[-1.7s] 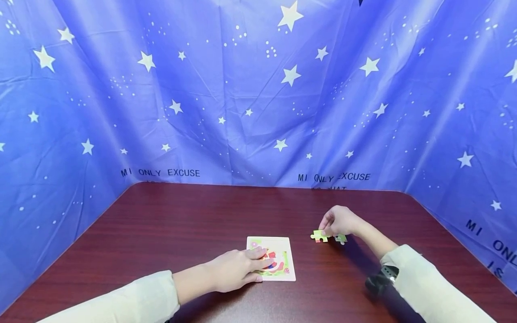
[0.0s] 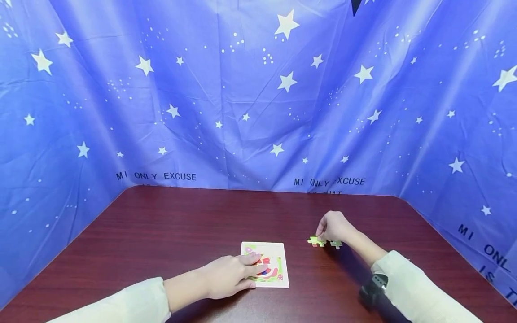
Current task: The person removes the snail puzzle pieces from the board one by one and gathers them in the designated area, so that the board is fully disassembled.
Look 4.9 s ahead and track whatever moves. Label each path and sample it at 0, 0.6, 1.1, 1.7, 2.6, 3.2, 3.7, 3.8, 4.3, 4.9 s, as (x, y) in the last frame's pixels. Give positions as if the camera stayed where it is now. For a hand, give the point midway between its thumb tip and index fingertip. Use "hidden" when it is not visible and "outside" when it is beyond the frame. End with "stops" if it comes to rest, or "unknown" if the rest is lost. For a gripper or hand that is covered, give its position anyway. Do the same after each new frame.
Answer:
left hand: (266, 280) (265, 280) (264, 279) (265, 279) (259, 280) (253, 281) (251, 280) stops
right hand: (323, 241) (317, 238) (291, 241) (263, 251) (262, 252) (264, 250) (262, 252) (262, 251) (259, 249) (257, 248)

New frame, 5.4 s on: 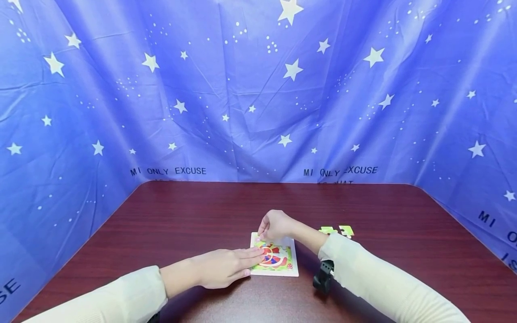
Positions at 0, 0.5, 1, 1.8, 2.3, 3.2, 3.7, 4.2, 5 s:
green corner puzzle piece with pink flower: (259, 240) (260, 240) (260, 240) (258, 238) (258, 237) (296, 234) (307, 229) (308, 230) hidden
right hand: (265, 240) (266, 239) (265, 238) (259, 239) (260, 237) (297, 232) (310, 229) (311, 230) (294, 237)

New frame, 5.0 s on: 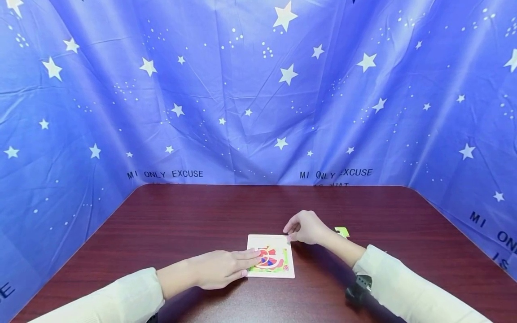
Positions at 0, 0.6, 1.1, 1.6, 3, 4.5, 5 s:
pale puzzle piece with red tab: (281, 253) (281, 252) (281, 252) (281, 252) (283, 252) (315, 252) (341, 251)
left hand: (258, 269) (259, 268) (269, 268) stops
right hand: (290, 238) (282, 255) (283, 255) (283, 255) (286, 259) (319, 253) (348, 250)

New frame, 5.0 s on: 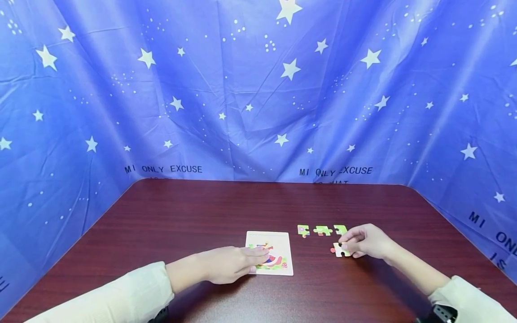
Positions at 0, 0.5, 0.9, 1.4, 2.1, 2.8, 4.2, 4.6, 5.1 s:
right hand: (347, 249) (355, 245) (355, 245) (354, 243) (289, 240) (273, 254) (275, 252) (272, 247) (276, 243)

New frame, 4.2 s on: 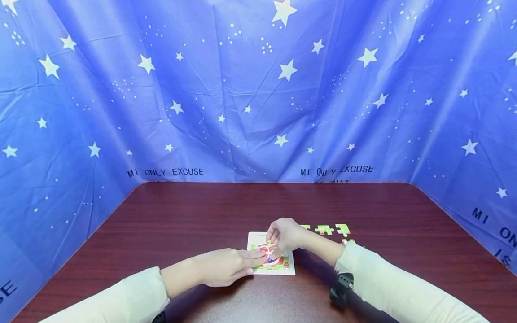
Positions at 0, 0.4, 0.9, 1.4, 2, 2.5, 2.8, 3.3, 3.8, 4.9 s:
red snail shell puzzle piece: (271, 248) (270, 246) (274, 244) (289, 248) (319, 248) (329, 245) stops
right hand: (276, 252) (273, 247) (276, 243) (291, 241) (323, 243) (332, 240) (332, 241) (333, 236) (307, 236) (270, 257)

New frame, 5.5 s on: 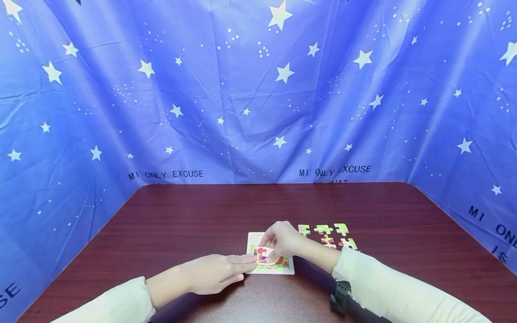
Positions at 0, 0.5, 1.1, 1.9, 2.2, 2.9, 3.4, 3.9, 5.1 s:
green and red edge puzzle piece: (257, 249) (257, 250) (259, 250) (268, 247) (278, 239) (306, 242) (309, 244) (308, 244) hidden
right hand: (269, 257) (269, 257) (261, 250) (269, 247) (281, 240) (308, 242) (315, 242) (313, 243) (293, 250)

